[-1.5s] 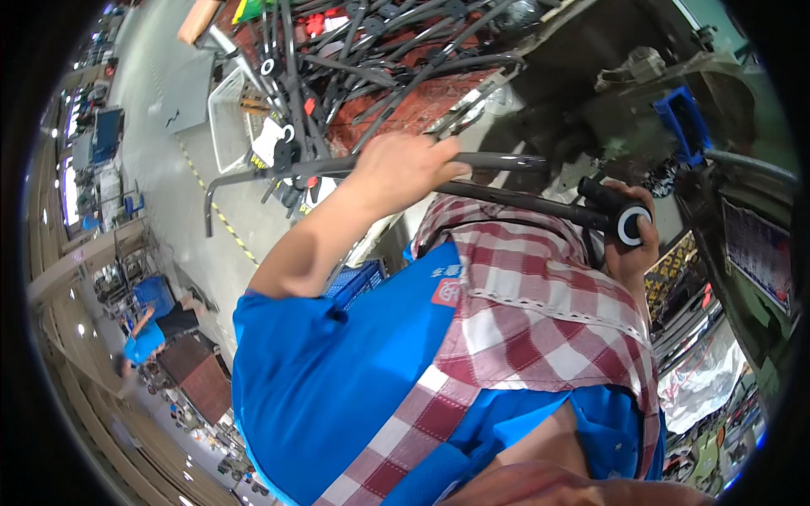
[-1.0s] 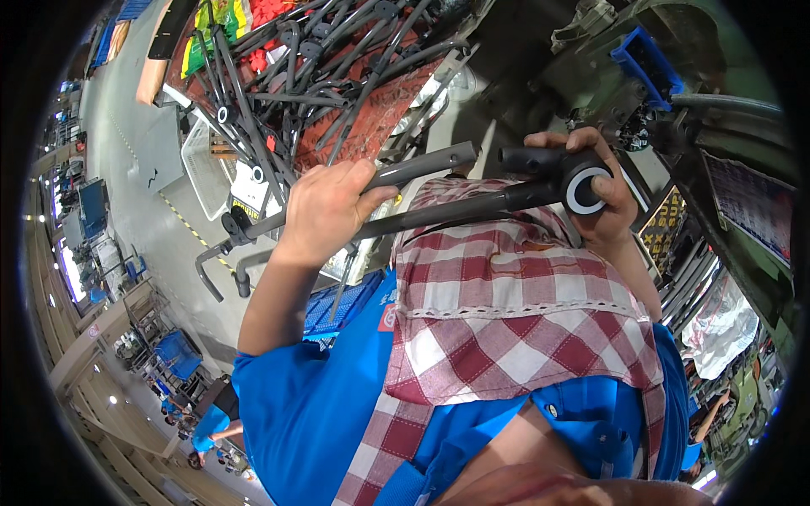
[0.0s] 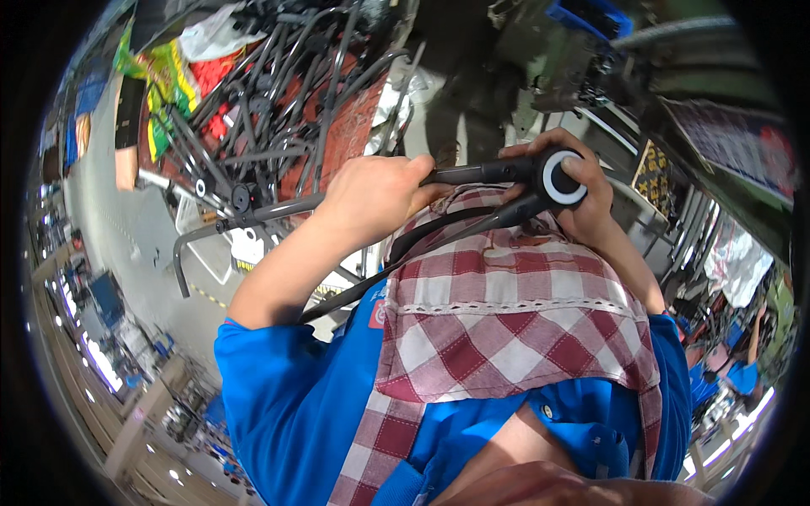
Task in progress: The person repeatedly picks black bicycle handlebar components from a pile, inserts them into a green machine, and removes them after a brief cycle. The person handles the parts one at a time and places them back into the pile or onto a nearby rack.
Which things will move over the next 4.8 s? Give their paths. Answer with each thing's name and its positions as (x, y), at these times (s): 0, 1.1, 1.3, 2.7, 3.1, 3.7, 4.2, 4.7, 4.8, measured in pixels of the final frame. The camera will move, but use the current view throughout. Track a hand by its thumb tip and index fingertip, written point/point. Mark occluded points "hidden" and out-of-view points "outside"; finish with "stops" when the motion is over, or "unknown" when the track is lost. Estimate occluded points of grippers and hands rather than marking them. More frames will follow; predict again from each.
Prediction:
grey hooked tube with black pivot bracket: (332, 199) (413, 101) (422, 63) (403, 83) (423, 73) (431, 56) (424, 64) (431, 38) (431, 36)
dark tube with white-ringed hinge: (437, 245) (499, 174) (507, 141) (496, 148) (510, 145) (521, 133) (506, 133) (527, 127) (525, 127)
left hand: (436, 192)/(414, 177) (539, 125)/(514, 108) (542, 102)/(523, 80) (559, 111)/(546, 105) (574, 124)/(564, 110) (583, 114)/(573, 98) (567, 116)/(554, 104) (578, 110)/(555, 90) (577, 109)/(555, 89)
right hand: (569, 159)/(531, 143) (645, 135)/(613, 112) (661, 132)/(620, 98) (624, 140)/(613, 118) (640, 151)/(620, 124) (657, 141)/(641, 113) (624, 134)/(615, 123) (648, 135)/(626, 109) (645, 139)/(627, 114)

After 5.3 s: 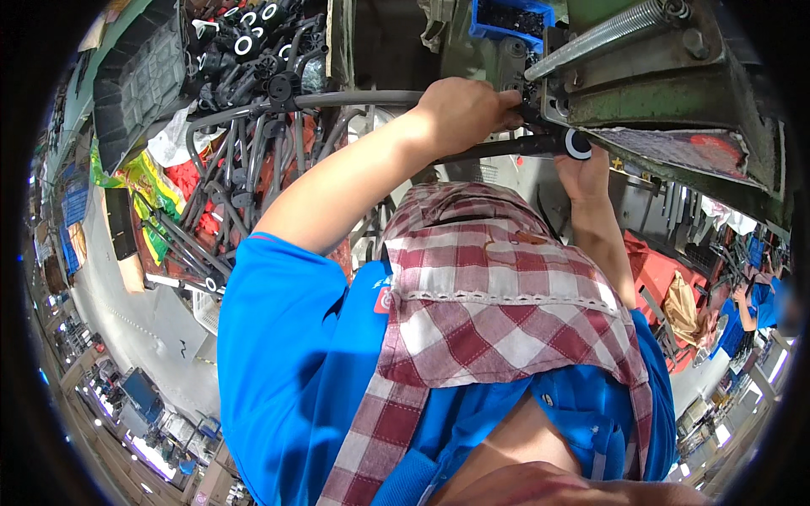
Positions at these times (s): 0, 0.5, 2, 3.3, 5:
grey hooked tube with black pivot bracket: (367, 97) (352, 105) (359, 142) (344, 125) (365, 119)
dark tube with white-ringed hinge: (475, 152) (454, 168) (455, 199) (449, 202) (441, 138)
left hand: (515, 121)/(507, 104) (525, 116)/(500, 111) (511, 135)/(504, 115) (520, 123)/(516, 111) (467, 137)/(524, 103)
right hand: (591, 124)/(574, 105) (589, 104)/(558, 97) (563, 130)/(560, 114) (587, 104)/(562, 95) (571, 109)/(553, 106)

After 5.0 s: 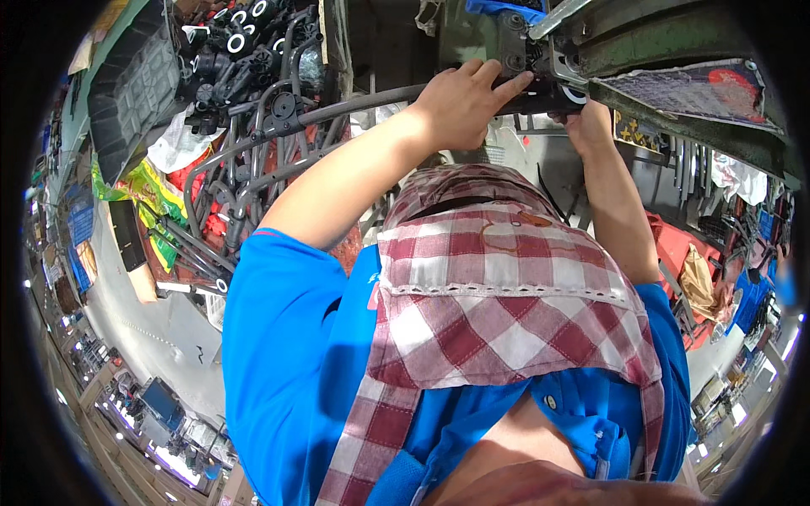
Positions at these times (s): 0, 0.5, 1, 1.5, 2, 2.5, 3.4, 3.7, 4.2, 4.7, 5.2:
grey hooked tube with black pivot bracket: (370, 100) (369, 106) (355, 99) (352, 97) (346, 99) (352, 97) (336, 179) (331, 192) (345, 157) (355, 169) (368, 154)
dark tube with white-ringed hinge: (449, 116) (446, 119) (415, 119) (415, 115) (412, 116) (415, 116) (396, 204) (390, 204) (401, 184) (409, 195) (418, 184)
left hand: (476, 112)/(533, 74) (476, 120)/(531, 81) (382, 121)/(405, 79) (378, 113)/(402, 80) (378, 118)/(404, 77) (377, 119)/(402, 79) (358, 209)/(350, 166) (351, 217)/(338, 177) (365, 191)/(363, 144) (377, 202)/(375, 153) (385, 194)/(387, 145)
right hand: (578, 80)/(560, 79) (582, 77)/(563, 71) (593, 84)/(579, 76) (584, 86)/(564, 81) (595, 78)/(571, 71) (587, 80)/(561, 78) outside outside outside outside (551, 36)/(547, 28)

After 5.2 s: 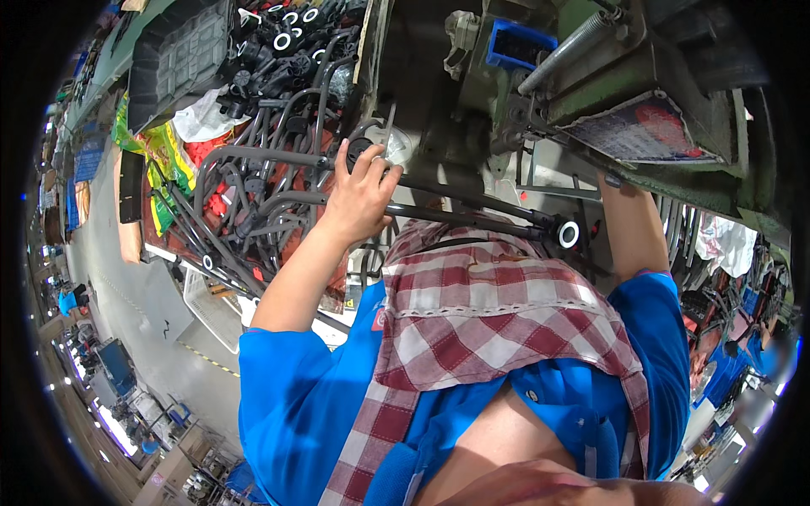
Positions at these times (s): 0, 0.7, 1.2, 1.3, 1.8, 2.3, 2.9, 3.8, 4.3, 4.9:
grey hooked tube with black pivot bracket: (380, 175) (345, 193) (364, 185) (368, 184) (402, 182) (451, 191) (515, 204) (472, 236) (484, 233) (465, 232)
dark tube with white-ringed hinge: (418, 213) (390, 221) (405, 219) (408, 218) (439, 220) (474, 232) (531, 245) (505, 261) (512, 261) (496, 253)
left hand: (386, 214)/(399, 170) (361, 226)/(365, 184) unknown
right hand: (568, 103)/(566, 95) (541, 57)/(546, 53) (543, 52)/(547, 45) (545, 63)/(549, 55) (520, 137)/(519, 137) (500, 135)/(512, 125) (559, 266)/(557, 233) (664, 146)/(674, 152) (682, 154)/(685, 158) (682, 155)/(682, 158)

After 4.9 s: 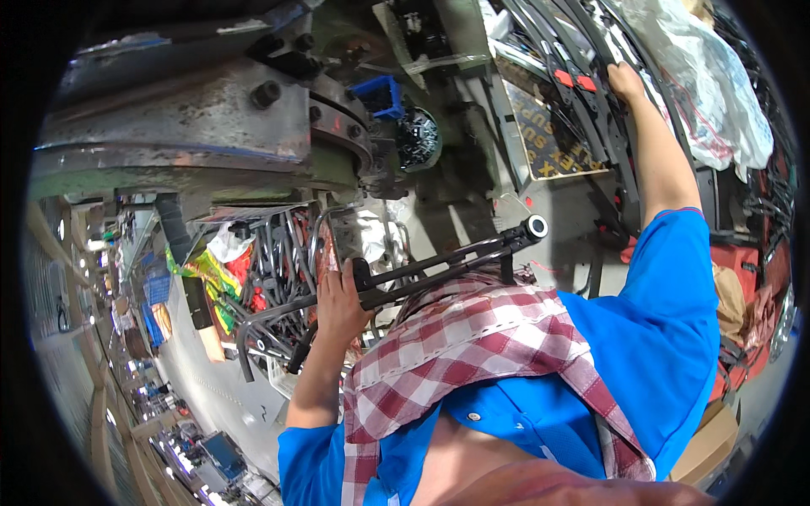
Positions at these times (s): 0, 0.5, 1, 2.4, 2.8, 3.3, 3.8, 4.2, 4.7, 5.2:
grey hooked tube with black pivot bracket: (367, 282) (400, 237) (407, 226) (386, 254) (394, 252) (353, 297) (331, 327) (350, 305) (382, 214) (394, 208)
dark tube with white-ringed hinge: (408, 288) (436, 258) (439, 249) (424, 266) (437, 272) (396, 317) (363, 339) (383, 325) (415, 250) (427, 248)
flat curved dark bar: (615, 76) (716, 203) (660, 253) (554, 207) (455, 232) (285, 293) (306, 280) (290, 287) (373, 237) (409, 231)
left hand: (371, 309)/(347, 257) (391, 259)/(387, 209) (397, 249)/(401, 198) (380, 276)/(370, 230) (385, 281)/(372, 224) (363, 317)/(327, 271) (349, 341)/(311, 306) (356, 324)/(328, 280) (380, 245)/(372, 191) (388, 233)/(385, 181)
right hand: (607, 65)/(615, 68) (686, 138)/(693, 113) (596, 204)/(626, 202) (513, 208)/(515, 184) (519, 196)/(540, 188) (523, 181)/(529, 142) (496, 175)/(479, 139) (504, 201)/(512, 156) (548, 205)/(576, 194) (555, 210)/(585, 206)

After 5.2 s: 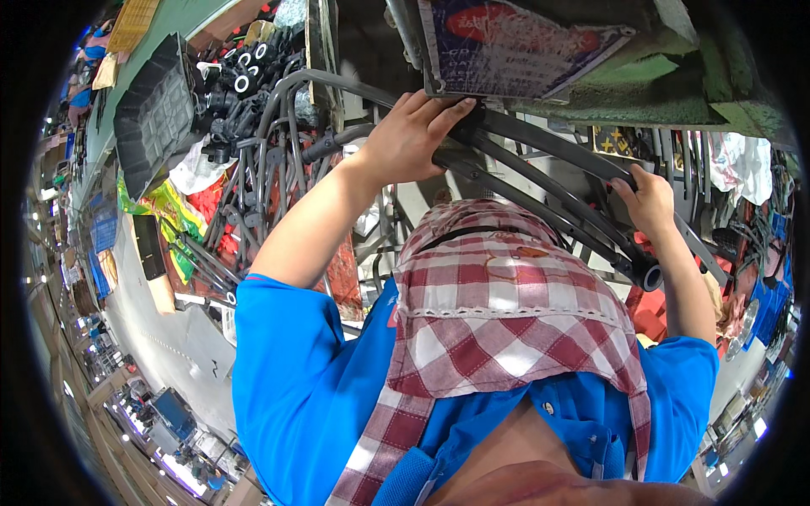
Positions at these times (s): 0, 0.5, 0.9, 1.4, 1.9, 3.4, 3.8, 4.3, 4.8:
grey hooked tube with black pivot bracket: (466, 133) (443, 178) (438, 177) (455, 139) (458, 124) (456, 123) (472, 125) stops
dark tube with white-ringed hinge: (496, 185) (488, 226) (479, 227) (482, 195) (481, 177) (468, 183) (484, 177) stops
flat curved dark bar: (601, 166) (588, 187) (585, 196) (602, 177) (606, 162) (574, 189) (588, 189) (592, 195) (590, 198)
left hand: (444, 160)/(470, 99) (433, 224)/(437, 134) (452, 155)/(437, 146) (466, 115)/(474, 94) (430, 81)/(452, 77) (462, 101)/(481, 91) (442, 141)/(467, 104) (430, 125)/(459, 107) (429, 127)/(463, 106)
right hand: (613, 180)/(636, 185) (594, 198)/(621, 197) (593, 205)/(618, 206) (611, 189)/(634, 197) (616, 173)/(639, 184) (584, 263)/(597, 195) (597, 258)/(604, 191) (601, 263)/(605, 196) (600, 267)/(608, 199)

